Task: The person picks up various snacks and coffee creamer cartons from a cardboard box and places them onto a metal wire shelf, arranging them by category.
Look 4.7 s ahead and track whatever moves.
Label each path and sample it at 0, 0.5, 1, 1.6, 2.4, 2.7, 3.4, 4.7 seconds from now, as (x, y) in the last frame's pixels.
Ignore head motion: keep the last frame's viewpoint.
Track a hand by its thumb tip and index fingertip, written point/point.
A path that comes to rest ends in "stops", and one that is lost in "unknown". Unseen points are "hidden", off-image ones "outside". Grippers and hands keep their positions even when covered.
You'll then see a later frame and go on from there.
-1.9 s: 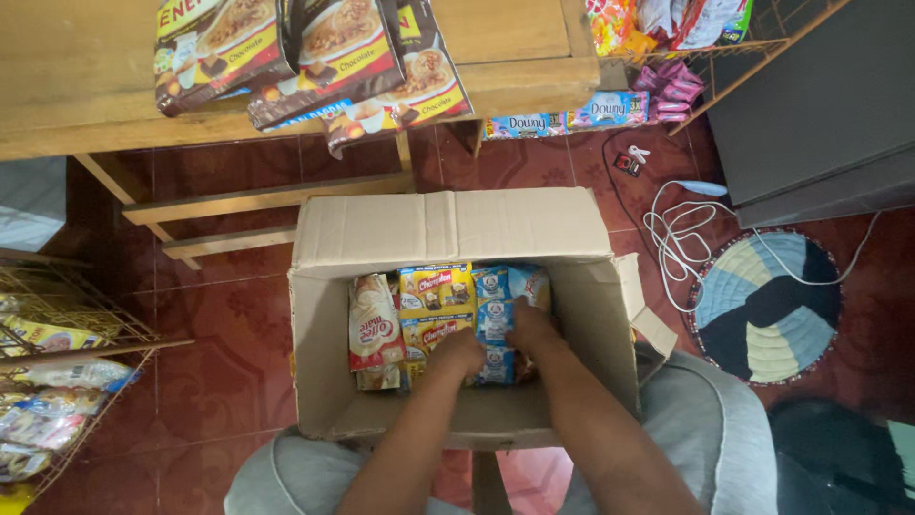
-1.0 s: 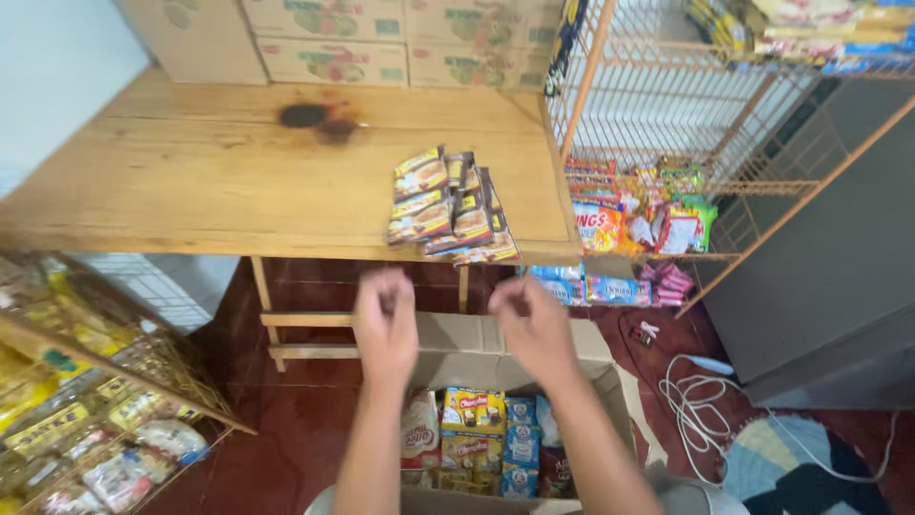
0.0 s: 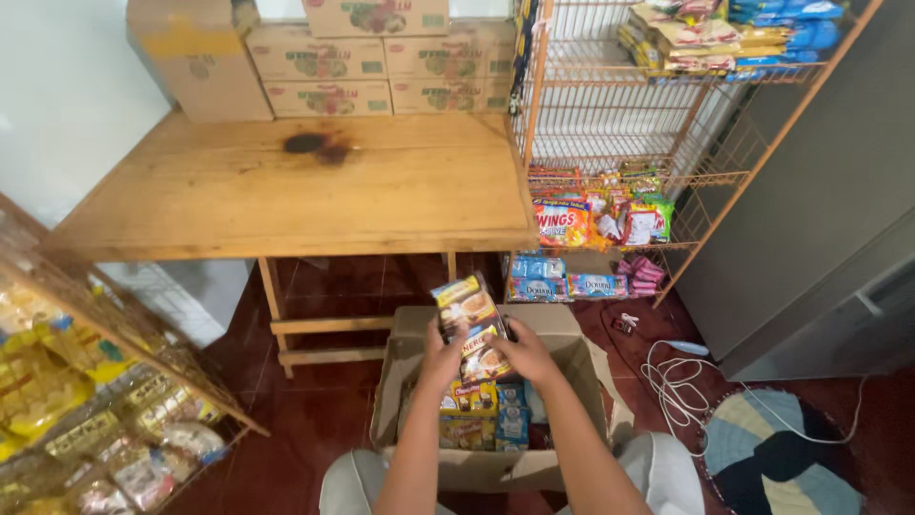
bundle of Energen chocolate sachets: (473, 329) (484, 363) (478, 334) (487, 339) (481, 336) (496, 346) (499, 376) (505, 405)
left hand: (469, 332)/(459, 321) (471, 343)/(471, 348) (470, 343)/(468, 336) (484, 333)/(483, 328) (448, 298)/(463, 301) (492, 379)/(494, 362) (466, 349)/(483, 345) (502, 382)/(506, 374)
right hand: (486, 340)/(488, 327) (494, 364)/(491, 359) (498, 366)/(500, 374) (507, 327)/(498, 322) (495, 352)/(489, 343) (509, 329)/(505, 325) (505, 374)/(499, 359) (546, 388)/(515, 398)

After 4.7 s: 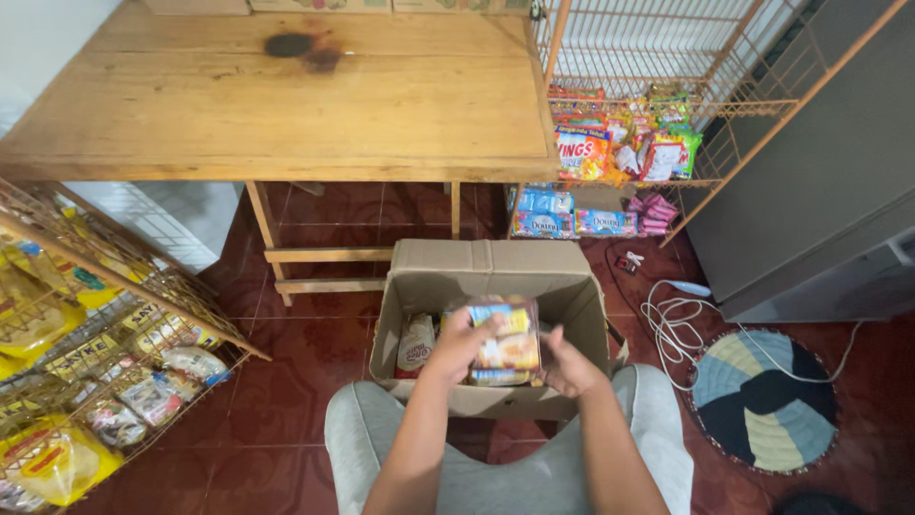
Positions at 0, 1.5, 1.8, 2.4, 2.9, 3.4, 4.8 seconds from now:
bundle of Energen chocolate sachets: (502, 340) (503, 358) (513, 336) (515, 282) (536, 264) (510, 304) (521, 283)
left hand: (501, 317)/(505, 309) (506, 336)/(506, 328) (502, 333)/(470, 302) (503, 272)/(498, 269) (476, 312)/(501, 341) (480, 272)/(493, 270) (489, 278)/(490, 267)
right hand: (547, 325)/(512, 332) (526, 328)/(511, 325) (531, 306)/(525, 309) (527, 283)/(524, 277) (554, 262)/(550, 246) (533, 302)/(530, 294) (524, 280)/(531, 256)

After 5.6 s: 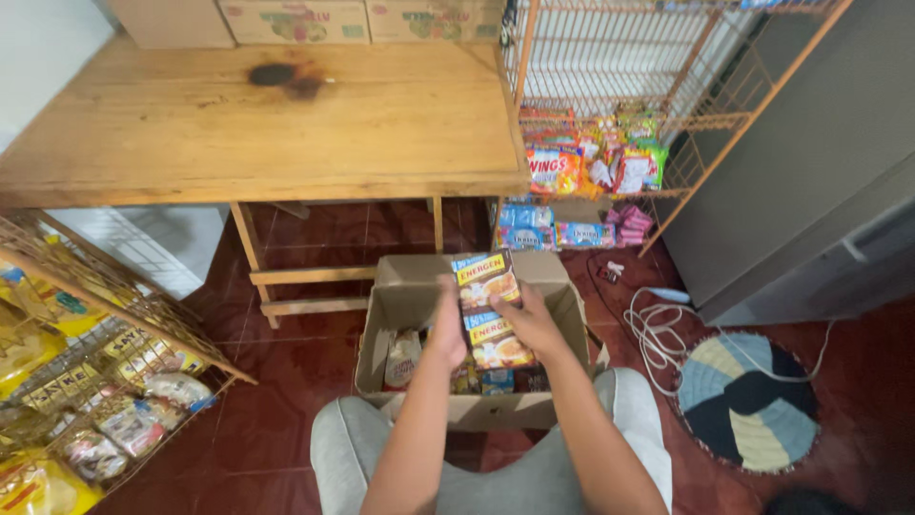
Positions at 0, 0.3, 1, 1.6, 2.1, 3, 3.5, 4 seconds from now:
bundle of Energen chocolate sachets: (490, 309) (505, 336) (531, 371) (529, 375) (540, 369) stops
left hand: (453, 282)/(475, 285) (505, 320)/(489, 312) (534, 365)/(510, 361) (532, 365)/(514, 362) (525, 323)/(528, 326) (492, 332)/(497, 321) (496, 341)/(499, 335) (499, 327)/(499, 313)
right hand: (496, 299)/(499, 285) (513, 324)/(517, 316) (541, 348)/(536, 350) (536, 352)/(535, 350) (528, 343)/(527, 330) (506, 333)/(491, 325) (506, 338)/(487, 337) (516, 326)/(501, 314)

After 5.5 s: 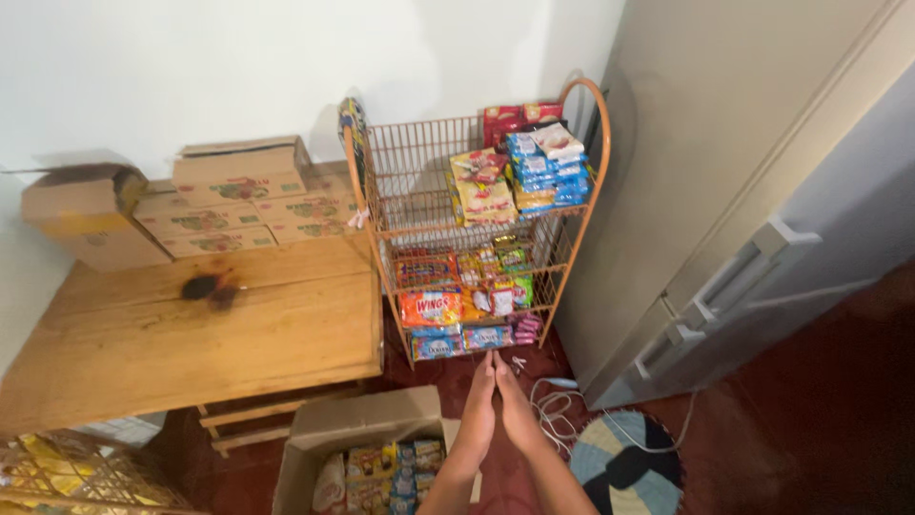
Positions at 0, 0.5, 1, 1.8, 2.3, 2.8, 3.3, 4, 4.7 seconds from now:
red and cream Coffee mate pouch: (542, 114) (542, 114) (542, 114) (542, 114) (533, 129) (532, 137) (534, 107) (496, 85) (430, 124)
left hand: (486, 371)/(490, 354) (468, 328)/(471, 311) (473, 245)/(475, 234) (485, 132)/(480, 126) (495, 128)/(496, 115) (484, 138)/(486, 131) (482, 149)/(483, 142) (496, 110)/(486, 91) (434, 143)/(424, 134)
right hand: (505, 371)/(495, 354) (485, 328)/(477, 315) (486, 244)/(477, 237) (532, 94)/(531, 94) (532, 126)/(530, 113) (535, 125)/(530, 123) (536, 85)/(537, 86) (497, 41)/(493, 38) (444, 124)/(445, 118)

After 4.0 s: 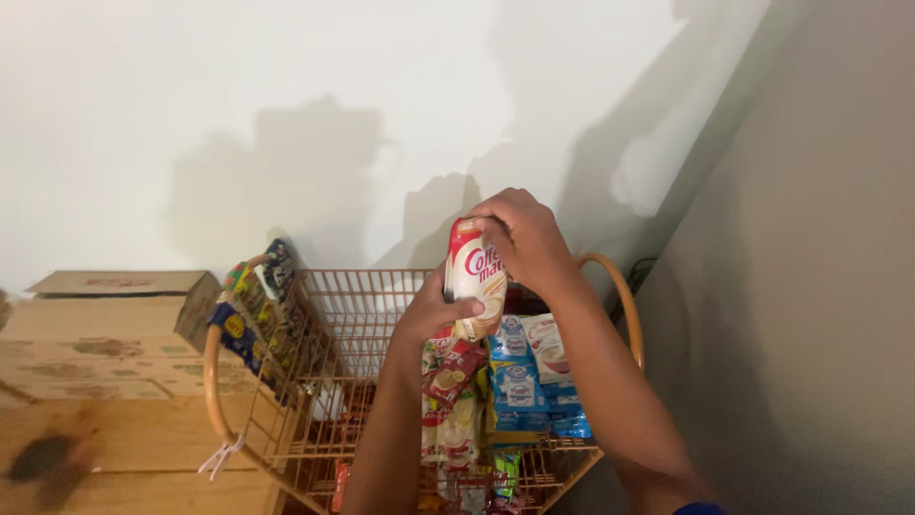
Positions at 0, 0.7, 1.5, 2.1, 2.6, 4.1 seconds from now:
red and cream Coffee mate pouch: (478, 278) (371, 306) (352, 334) outside outside outside
red and cream Coffee mate pouch: hidden (318, 299) (270, 389) outside outside outside
left hand: (479, 304)/(472, 256) (376, 333)/(370, 304) (281, 411)/(272, 387) outside outside outside
right hand: (482, 220)/(477, 215) (383, 328)/(402, 289) (360, 368)/(359, 334) outside outside outside

